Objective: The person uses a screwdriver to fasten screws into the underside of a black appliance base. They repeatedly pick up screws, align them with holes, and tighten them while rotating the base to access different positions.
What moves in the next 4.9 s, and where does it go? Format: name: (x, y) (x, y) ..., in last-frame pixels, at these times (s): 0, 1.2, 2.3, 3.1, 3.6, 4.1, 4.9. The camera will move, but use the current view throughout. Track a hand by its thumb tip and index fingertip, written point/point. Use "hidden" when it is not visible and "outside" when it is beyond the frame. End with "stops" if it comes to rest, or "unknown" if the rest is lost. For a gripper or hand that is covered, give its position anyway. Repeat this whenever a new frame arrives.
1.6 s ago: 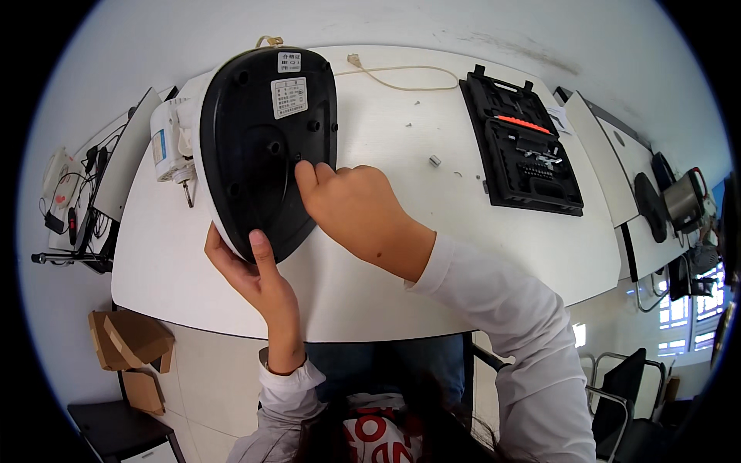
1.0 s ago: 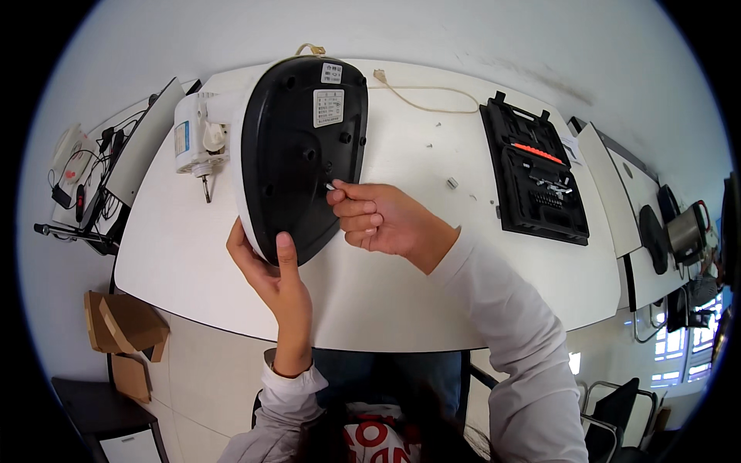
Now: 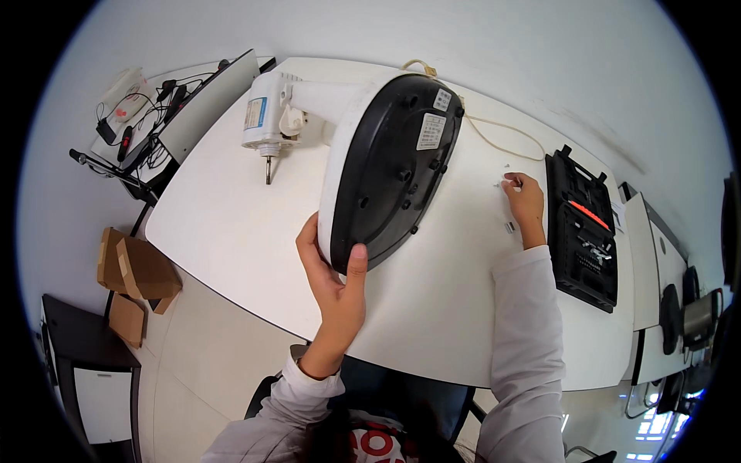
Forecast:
small metal screwdriver: (514, 184) (505, 175) (449, 162) (442, 166) (465, 172) (428, 182) (424, 181)
small silver screw: (496, 184) (496, 184) (402, 178) hidden hidden hidden hidden
right hand: (504, 179)/(505, 177) (487, 176)/(491, 172) (413, 182)/(421, 172) (401, 177)/(420, 176) (462, 173)/(456, 149) (418, 182)/(435, 180) (415, 184)/(423, 179)

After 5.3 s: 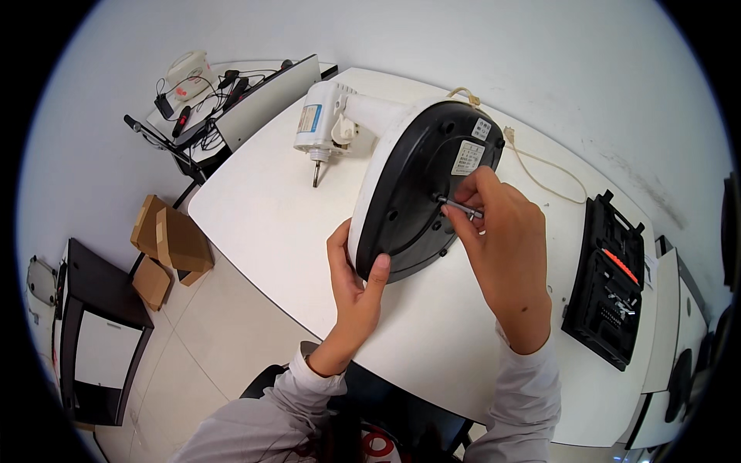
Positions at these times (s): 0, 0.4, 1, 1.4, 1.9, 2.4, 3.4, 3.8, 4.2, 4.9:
left hand: (386, 254)/(355, 217) (385, 255)/(355, 215) (384, 254)/(354, 216) (387, 255)/(354, 218) (385, 254)/(354, 216) (389, 254)/(356, 216) (400, 257)/(372, 216) (406, 261)/(376, 219) (410, 261)/(381, 218) (413, 258)/(382, 216)
right hand: (450, 210)/(465, 199) (451, 210)/(466, 201) (451, 209)/(465, 200) (447, 209)/(464, 201) (447, 205)/(463, 201) (438, 212)/(451, 208) (460, 203)/(466, 209) (461, 216)/(462, 201) (470, 203)/(468, 211) (466, 203)/(472, 207)

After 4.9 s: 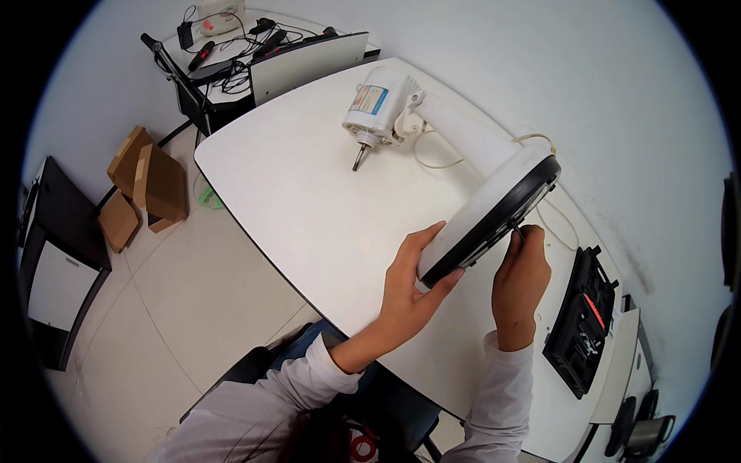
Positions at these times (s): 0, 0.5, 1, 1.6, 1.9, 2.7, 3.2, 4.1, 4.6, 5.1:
white table fan body with black base: (487, 212) (485, 212) (485, 210) (485, 209) (486, 209) (488, 207) (489, 211) (468, 180) (453, 156) (459, 167)
small metal screwdriver: (519, 231) (522, 233) (522, 240) (506, 234) (513, 233) (506, 221) (518, 234) (496, 208) (525, 192) (486, 183)
left hand: (458, 270)/(441, 224) (455, 272)/(438, 224) (457, 271)/(438, 224) (449, 266)/(426, 219) (449, 266)/(426, 219) (453, 266)/(431, 219) (460, 270)/(439, 222) (423, 248)/(392, 207) (388, 234)/(368, 191) unknown
right hand: (512, 233)/(516, 237) (516, 230)/(517, 233) (514, 231)/(518, 242) (497, 237)/(508, 230) (507, 232)/(516, 231) (506, 217)/(511, 228) (517, 233)/(517, 233) (485, 224)/(498, 224) (519, 199)/(529, 192) (489, 205)/(503, 193)

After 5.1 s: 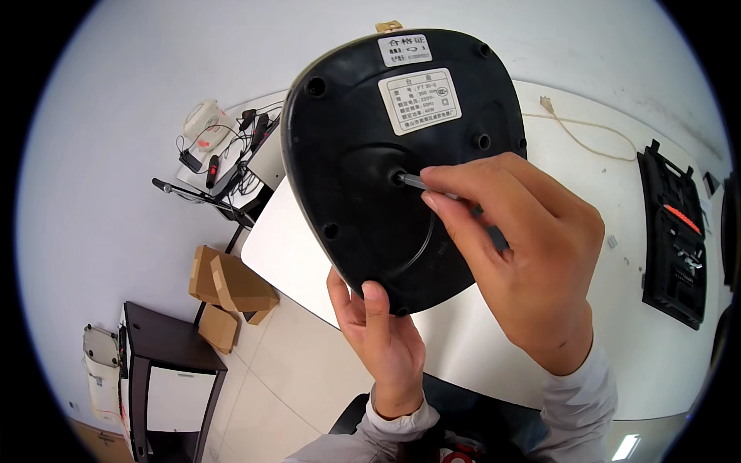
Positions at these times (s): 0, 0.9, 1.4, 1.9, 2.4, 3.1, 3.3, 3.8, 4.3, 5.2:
white table fan body with black base: (422, 168) (450, 174) (469, 179) (484, 190) (496, 186) (495, 185) (495, 183) stops
small metal screwdriver: (421, 184) (482, 192) (503, 206) (519, 215) hidden hidden hidden hidden (538, 170) (537, 173)
right hand: (446, 203)/(443, 184) (511, 215)/(514, 206) (520, 233)/(526, 226) (528, 223)/(538, 240) (528, 202)/(543, 208) (543, 185)/(547, 178) (547, 184)/(550, 177) (543, 182)/(551, 184) (549, 189)/(552, 190) (543, 164)/(534, 190)

